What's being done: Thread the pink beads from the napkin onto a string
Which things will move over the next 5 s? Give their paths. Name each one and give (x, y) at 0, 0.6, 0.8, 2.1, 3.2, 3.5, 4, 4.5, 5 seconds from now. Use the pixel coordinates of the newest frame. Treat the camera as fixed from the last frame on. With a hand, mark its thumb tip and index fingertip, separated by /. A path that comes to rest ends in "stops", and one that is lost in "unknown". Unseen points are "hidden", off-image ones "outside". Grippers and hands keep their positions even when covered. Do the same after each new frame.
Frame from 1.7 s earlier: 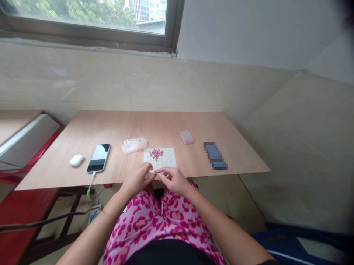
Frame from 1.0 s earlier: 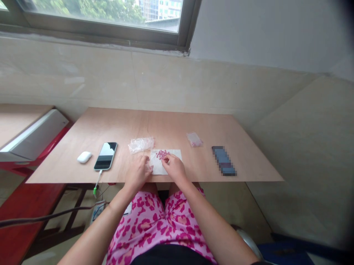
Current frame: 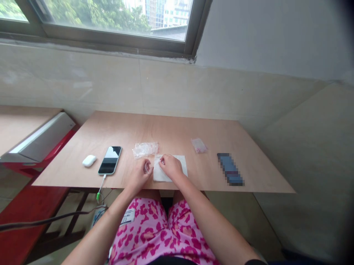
left hand: (151, 168)/(150, 168) (151, 168)/(150, 167) (152, 168)/(151, 167) (147, 160)/(149, 161) (154, 167)/(155, 165) (157, 171)/(157, 166) stops
right hand: (161, 163)/(161, 162) (158, 161)/(157, 163) (155, 164)/(154, 164) (158, 158)/(158, 159) (165, 167)/(168, 169) (164, 164)/(163, 165) (175, 164)/(175, 163) (177, 163)/(175, 161) (159, 162)/(158, 162)

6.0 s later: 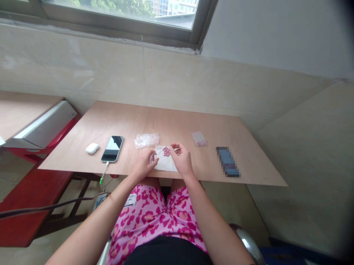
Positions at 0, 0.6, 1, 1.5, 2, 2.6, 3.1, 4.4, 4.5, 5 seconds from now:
small clear zip bag: (153, 158) (160, 176) (166, 179) (171, 173) (170, 177) (173, 179) (174, 176) (200, 137) stops
left hand: (157, 158)/(157, 156) (166, 162)/(171, 172) (173, 171)/(175, 180) (170, 169)/(170, 171) (171, 175)/(170, 177) (174, 178)/(167, 186) (172, 178)/(165, 182) (153, 148)/(151, 150) (150, 143)/(148, 140) (152, 142)/(150, 135)
right hand: (169, 149)/(169, 147) (168, 162)/(165, 162) (172, 171)/(172, 173) (175, 170)/(174, 172) (174, 176)/(173, 178) (175, 176)/(176, 180) (178, 173)/(179, 177) (203, 133)/(204, 127) (199, 136)/(198, 133) (185, 162)/(182, 159)

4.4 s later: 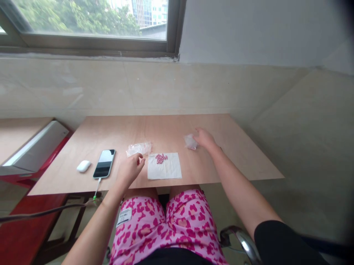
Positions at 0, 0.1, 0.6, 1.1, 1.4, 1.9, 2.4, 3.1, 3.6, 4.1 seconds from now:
small clear zip bag: hidden hidden (139, 149) (160, 177) (161, 175) (160, 184) (160, 176) (156, 182) stops
left hand: (144, 159)/(143, 160) (141, 154)/(138, 150) (143, 152)/(140, 145) (162, 182)/(165, 170) (165, 182)/(163, 166) (165, 187)/(164, 181) (158, 184)/(162, 168) (158, 184)/(160, 179) (156, 184)/(160, 182) (157, 181)/(157, 180)
right hand: (193, 136)/(194, 130) (189, 140)/(188, 136) (176, 168)/(173, 166) (162, 179)/(160, 178) (164, 173)/(162, 178) (159, 191)/(159, 192) (162, 180)/(162, 184) (159, 191)/(152, 187) (160, 193)/(150, 186) (165, 183)/(158, 183)

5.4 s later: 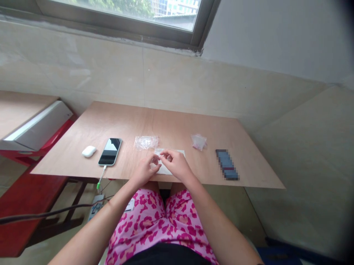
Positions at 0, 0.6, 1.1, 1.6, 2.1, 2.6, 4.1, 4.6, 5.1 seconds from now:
right hand: (162, 156)/(160, 156) (174, 155)/(172, 154) (163, 154)/(161, 155) (174, 152)/(171, 151) (173, 152)/(171, 151) (168, 150)/(167, 151) (167, 146)/(164, 147) (173, 154)/(172, 154) (173, 153)/(171, 154)

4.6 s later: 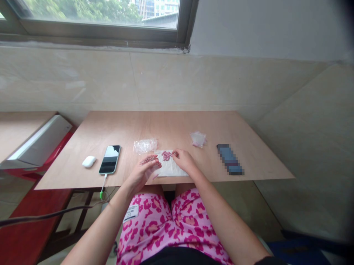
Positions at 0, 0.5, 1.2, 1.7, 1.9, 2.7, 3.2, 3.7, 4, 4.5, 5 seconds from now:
small clear zip bag: (153, 170) (156, 164) (156, 166) (155, 166) (155, 166) (153, 166) (152, 165) (154, 166) (164, 180) (174, 180) (174, 181)
left hand: (157, 161)/(157, 157) (162, 167)/(162, 163) (162, 168)/(163, 163) (162, 167)/(162, 164) (161, 166)/(161, 163) (161, 165)/(161, 162) (160, 164)/(160, 161) (162, 164)/(165, 161) (170, 173)/(173, 180) (174, 176)/(174, 178) (173, 178)/(173, 181)
right hand: (173, 155)/(172, 155) (173, 154)/(171, 155) (173, 155)/(172, 156) (173, 158)/(172, 158) (172, 158)/(171, 159) (168, 161)/(168, 161) (167, 160)/(167, 161) (163, 161)/(161, 161) (170, 170)/(168, 171) (178, 178)/(177, 180) (176, 179)/(178, 181)

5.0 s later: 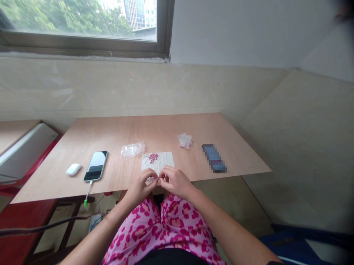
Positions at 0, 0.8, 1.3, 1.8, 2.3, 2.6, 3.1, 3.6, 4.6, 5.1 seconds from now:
small clear zip bag: (154, 180) (158, 179) (159, 180) (160, 180) (164, 172) (166, 170) (184, 140) stops
small clear zip bag: hidden hidden hidden hidden hidden hidden (136, 148) (145, 161) (153, 178) (150, 183)
left hand: (157, 178)/(157, 181) (160, 179)/(152, 186) (161, 181)/(151, 191) (161, 179)/(151, 190) (158, 178)/(157, 181) (152, 171)/(152, 169) (139, 154)/(135, 143) (147, 164)/(146, 154) (155, 183)/(157, 176) (152, 183)/(152, 181)
right hand: (161, 179)/(162, 181) (163, 177)/(163, 179) (163, 177)/(163, 179) (166, 173)/(166, 175) (169, 171)/(168, 165) (169, 161)/(169, 163) (190, 142)/(190, 139) (159, 168)/(154, 164) (151, 194)/(147, 185) (150, 199)/(142, 183)

